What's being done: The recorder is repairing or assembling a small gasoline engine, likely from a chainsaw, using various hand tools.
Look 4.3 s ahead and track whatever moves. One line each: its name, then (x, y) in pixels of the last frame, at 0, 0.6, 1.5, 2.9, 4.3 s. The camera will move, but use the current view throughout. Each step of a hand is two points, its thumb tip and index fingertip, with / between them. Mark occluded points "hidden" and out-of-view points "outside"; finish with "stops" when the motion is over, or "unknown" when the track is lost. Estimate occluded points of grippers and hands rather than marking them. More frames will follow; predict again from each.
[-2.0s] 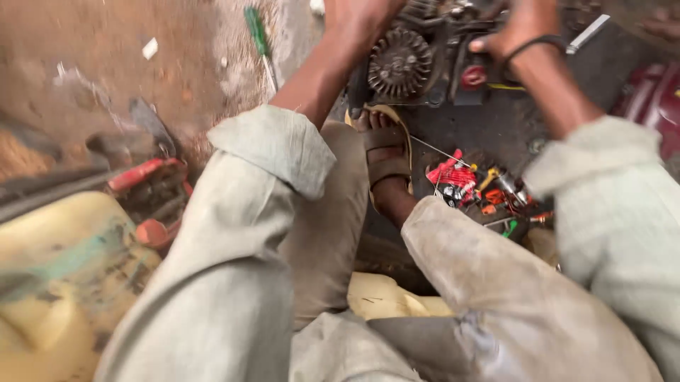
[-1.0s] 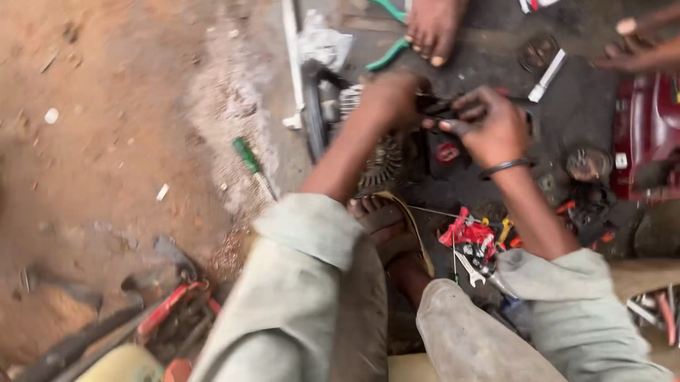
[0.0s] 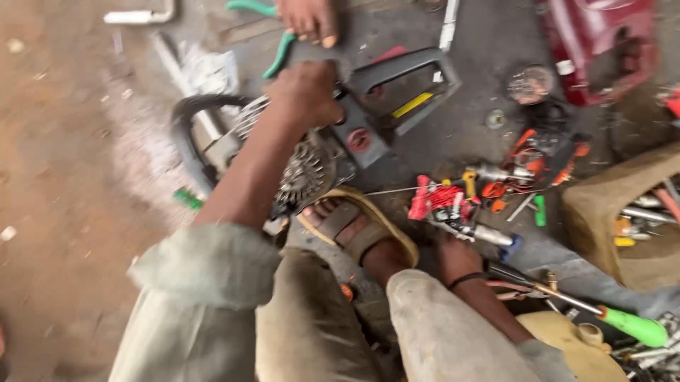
chainsaw engine body with black handles: (329, 138) (315, 133) (326, 135) (307, 137) (307, 132)
thin screwdriver with dark green handle: (412, 218) (389, 158) hidden (445, 118) (381, 187)
left hand: (328, 114)/(327, 81) (337, 117)/(327, 82) (334, 106)/(328, 76) (212, 101)/(162, 82) (209, 107)/(177, 97)
right hand: (443, 251)/(442, 235) (398, 177)/(392, 143) (390, 150)/(382, 136) (458, 140)/(453, 117) (393, 217)/(403, 197)

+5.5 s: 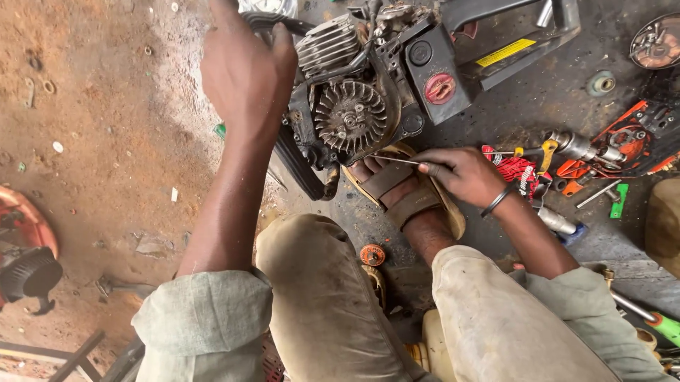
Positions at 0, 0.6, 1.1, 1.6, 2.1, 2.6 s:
chainsaw engine body with black handles: (382, 80) (373, 85) (372, 84) (372, 92) (375, 87) (366, 87)
thin screwdriver with dark green handle: (409, 161) (381, 191) (385, 229) (378, 207) (363, 187) (355, 189)
left hand: (278, 28)/(233, 3) (273, 20)/(252, 24) (274, 18)/(260, 34) (277, 42)/(259, 48) (269, 37)/(261, 56) (275, 35)/(258, 46)
right hand: (422, 168)/(418, 159) (389, 194)/(385, 202) (374, 217)/(371, 224) (385, 218)/(380, 220) (361, 198)/(348, 190) (350, 200)/(346, 199)

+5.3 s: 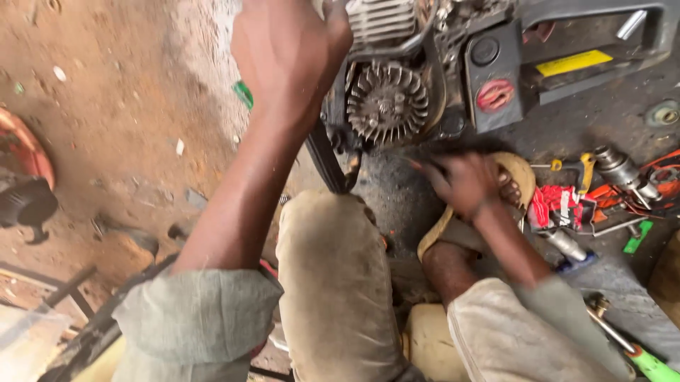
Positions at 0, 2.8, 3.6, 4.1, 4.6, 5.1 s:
chainsaw engine body with black handles: (427, 72) hidden (418, 70) (420, 52) (405, 66) (398, 66)
thin screwdriver with dark green handle: (412, 162) (412, 158) (387, 150) (394, 143) (577, 242) (543, 288)
right hand: (421, 168)/(429, 160) (428, 172)/(408, 148) (419, 162)/(411, 159) (420, 163)/(412, 151) (589, 252)/(596, 238) (568, 224)/(596, 225)

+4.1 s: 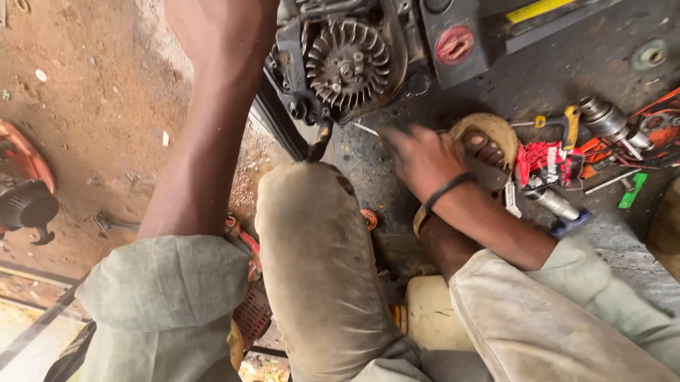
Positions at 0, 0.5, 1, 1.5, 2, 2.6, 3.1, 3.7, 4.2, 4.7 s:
chainsaw engine body with black handles: (388, 37) (369, 53) (362, 54) (388, 52) stops
red recoil starter cover: hidden hidden hidden hidden outside outside outside outside hidden (437, 237)
thin screwdriver with dark green handle: (372, 132) (565, 210) (538, 257) stops
crumpled red plastic packet: (547, 164) (547, 164) (547, 164) (566, 200) (624, 229) (612, 240) stops
left hand: (226, 3)/outside (235, 13)/outside (227, 12)/outside outside outside outside (238, 3)/outside outside (528, 139)/(489, 102) (426, 204)/(332, 169)
right hand: (396, 148)/(388, 137) (579, 218)/(585, 204) (558, 193)/(588, 191) (607, 211)/(632, 200) (634, 226)/(662, 212) outside outside outside unknown

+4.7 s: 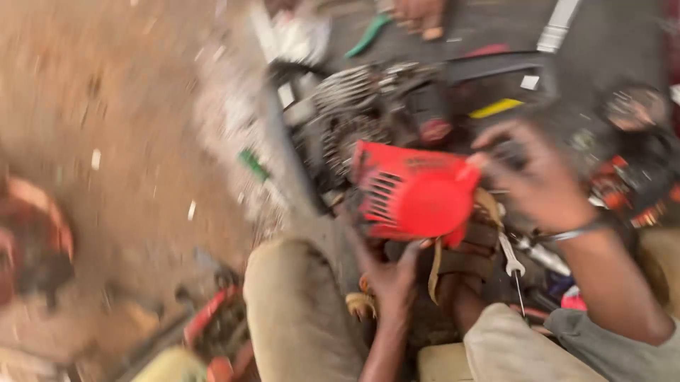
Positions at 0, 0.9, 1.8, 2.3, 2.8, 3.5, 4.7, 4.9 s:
chainsaw engine body with black handles: (382, 111) (382, 111) (348, 126) (348, 128) (331, 153) (317, 149) (374, 145) (374, 145)
red recoil starter cover: (416, 193) (342, 221) (298, 197) (315, 187) (281, 218) (295, 209) (350, 204) (343, 194)
left hand: (418, 237)/(343, 210) (368, 220)/(374, 209) (329, 215)/(331, 206) (357, 205)/(375, 200) (345, 226)/(359, 219) (375, 219)/(317, 188) (411, 178)/(349, 144) (414, 175)/(349, 141)
right hand: (475, 166)/(480, 150) (425, 185)/(432, 142) (347, 129)/(360, 125) (338, 140)/(354, 133) (302, 182)/(272, 165) (331, 157)/(311, 145) (412, 116)/(411, 111) (400, 112)/(406, 106)

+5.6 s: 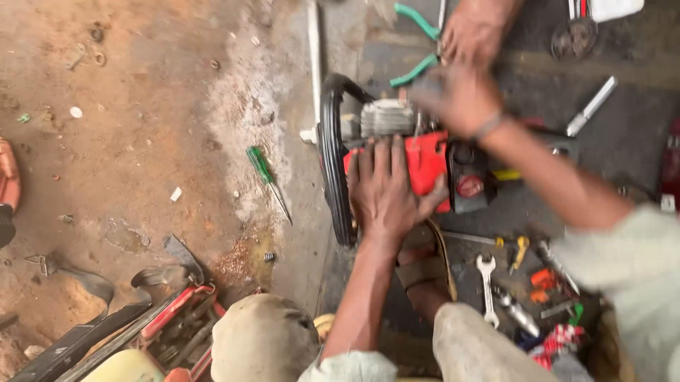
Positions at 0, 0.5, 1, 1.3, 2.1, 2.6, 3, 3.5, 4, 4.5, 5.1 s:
red recoil starter cover: (409, 170) (407, 175) (409, 173) (407, 172) (399, 167) (403, 162) (402, 165) (406, 168) (412, 166) (419, 157) (419, 155)
left hand: (443, 177)/(396, 135) (438, 182)/(397, 144) (434, 179)/(394, 139) (436, 177)/(394, 138) (430, 175)/(386, 148) (433, 173)/(386, 140) (431, 174)/(388, 138) (435, 175)/(393, 139) (436, 173)/(396, 145) (439, 166)/(395, 143) (434, 160)/(393, 139)
right hand: (410, 94)/(425, 83) (387, 134)/(392, 108) (416, 104)/(432, 75) (397, 125)/(411, 100) (498, 105)/(526, 78) (445, 176)/(456, 200) (448, 177)/(456, 197) (475, 204)/(479, 215) (485, 271)/(501, 264) (505, 279)/(517, 274) (586, 268)/(592, 266)

